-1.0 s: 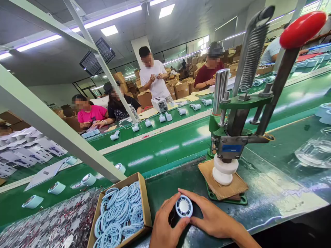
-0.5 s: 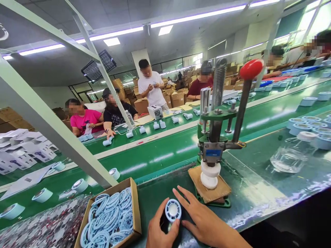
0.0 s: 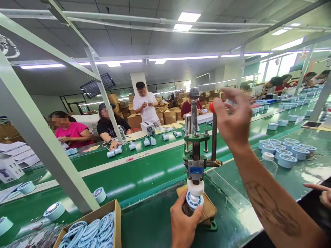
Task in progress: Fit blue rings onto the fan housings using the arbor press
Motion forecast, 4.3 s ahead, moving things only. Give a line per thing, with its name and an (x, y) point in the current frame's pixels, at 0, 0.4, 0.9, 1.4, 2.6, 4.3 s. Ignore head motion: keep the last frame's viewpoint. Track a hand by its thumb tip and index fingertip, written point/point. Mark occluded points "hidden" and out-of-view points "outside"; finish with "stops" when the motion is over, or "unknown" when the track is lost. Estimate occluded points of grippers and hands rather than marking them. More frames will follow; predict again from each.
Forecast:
blue fan housing: (99, 195) (99, 195) (99, 195) (99, 195) (99, 195) (146, 218)
left hand: (199, 205)/(191, 190) (200, 197)/(192, 185) (198, 206)/(187, 189) (200, 204)/(187, 184) unknown
right hand: (216, 102)/(216, 94) (208, 98)/(204, 104) unknown

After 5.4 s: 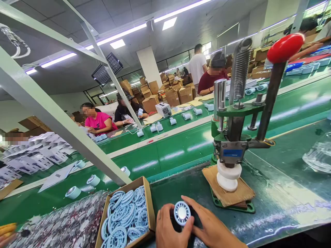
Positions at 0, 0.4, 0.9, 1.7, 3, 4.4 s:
left hand: (186, 216)/(176, 209) (183, 227)/(178, 203) (185, 219)/(177, 211) (185, 223)/(178, 211) (185, 230)/(179, 203) (185, 225)/(176, 205)

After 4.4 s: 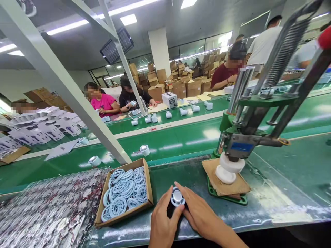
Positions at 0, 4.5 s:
blue fan housing: (145, 149) (170, 155)
left hand: (180, 205)/(173, 188) (169, 215)/(175, 206)
right hand: (185, 209)/(176, 186) (172, 159)/(175, 150)

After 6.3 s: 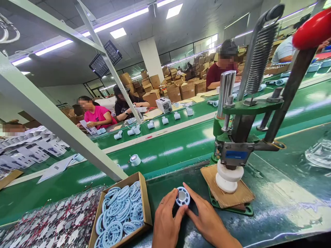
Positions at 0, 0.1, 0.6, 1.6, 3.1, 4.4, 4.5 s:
arbor press lever with red knob: (288, 92) (288, 92) (288, 92) (288, 92) (288, 92) (315, 111) (318, 114)
blue fan housing: (182, 198) (182, 197) (182, 198) (183, 198) (190, 193) (225, 180) (224, 181)
blue plastic ring: (182, 196) (182, 196) (181, 197) (183, 196) (190, 191) (225, 177) (224, 178)
left hand: (182, 206)/(178, 191) (181, 206)/(178, 191) (182, 206)/(178, 191) (181, 206)/(179, 192) (195, 199)/(186, 184) (230, 188)/(214, 167) (231, 186)/(217, 166)
right hand: (187, 207)/(183, 185) (186, 206)/(183, 185) (187, 207)/(183, 185) (190, 207)/(185, 188) (208, 208)/(197, 183) unknown

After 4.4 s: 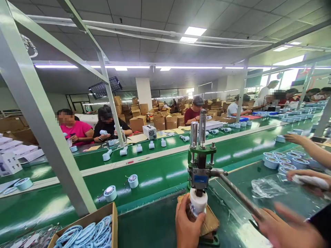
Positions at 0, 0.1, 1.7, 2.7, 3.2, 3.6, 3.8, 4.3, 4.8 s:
arbor press lever with red knob: (233, 153) (236, 154) hidden hidden (223, 142) stops
blue fan housing: (133, 180) (133, 180) (133, 180) (143, 202) outside stops
left hand: (201, 216)/(189, 195) (201, 213)/(191, 194) (103, 239)/(110, 228) (96, 244)/(102, 236) outside outside/(151, 237) outside/(152, 238) outside/(148, 238) outside/(150, 243)

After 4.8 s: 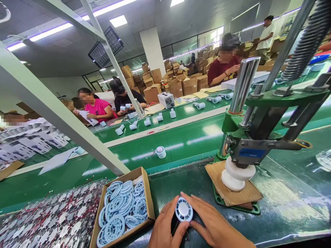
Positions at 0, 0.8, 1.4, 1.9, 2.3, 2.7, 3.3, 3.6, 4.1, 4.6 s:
arbor press lever with red knob: (310, 110) (291, 95) (330, 122) outside (296, 98) (300, 98) hidden hidden hidden (316, 85)
blue fan housing: (184, 211) (240, 184) (237, 182) (237, 183) (240, 191) (281, 225) hidden hidden hidden hidden
blue plastic ring: (184, 209) (234, 178) (232, 177) (233, 176) (234, 186) (276, 217) hidden hidden hidden hidden
blue fan housing: (161, 152) (161, 152) (161, 152) (161, 152) (161, 152) (161, 152) (161, 152) (178, 148) (176, 169) (185, 204)
blue plastic ring: hidden hidden hidden hidden hidden hidden hidden hidden (143, 195) (186, 207)
left hand: (185, 224)/(179, 200) (242, 183)/(234, 166) (240, 185)/(215, 162) (240, 185)/(219, 161) (239, 196)/(226, 176) (279, 238)/(267, 214) (169, 204)/(174, 190) (131, 203)/(138, 194) (131, 198)/(138, 191) (175, 204)/(177, 193)
right hand: (190, 224)/(182, 198) outside unknown

